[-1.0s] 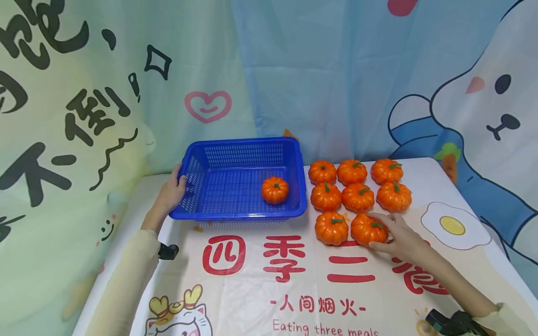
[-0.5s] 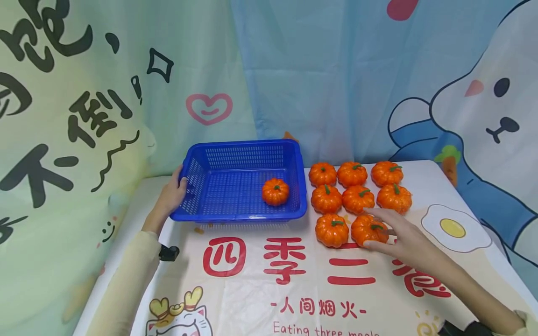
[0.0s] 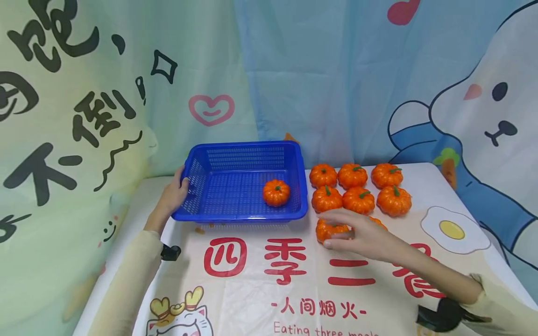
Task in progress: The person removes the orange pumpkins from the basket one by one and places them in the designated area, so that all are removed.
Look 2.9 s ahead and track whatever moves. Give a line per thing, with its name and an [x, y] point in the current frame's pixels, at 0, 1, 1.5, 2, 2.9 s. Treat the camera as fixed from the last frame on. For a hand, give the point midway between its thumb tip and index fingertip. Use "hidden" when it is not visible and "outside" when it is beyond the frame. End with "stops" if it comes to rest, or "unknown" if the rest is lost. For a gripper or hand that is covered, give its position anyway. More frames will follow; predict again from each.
small orange pumpkin: [276, 193] [269, 192] [275, 199] [361, 226] [404, 232]
right hand: [324, 226] [272, 191] [279, 198] [365, 227] [406, 231]

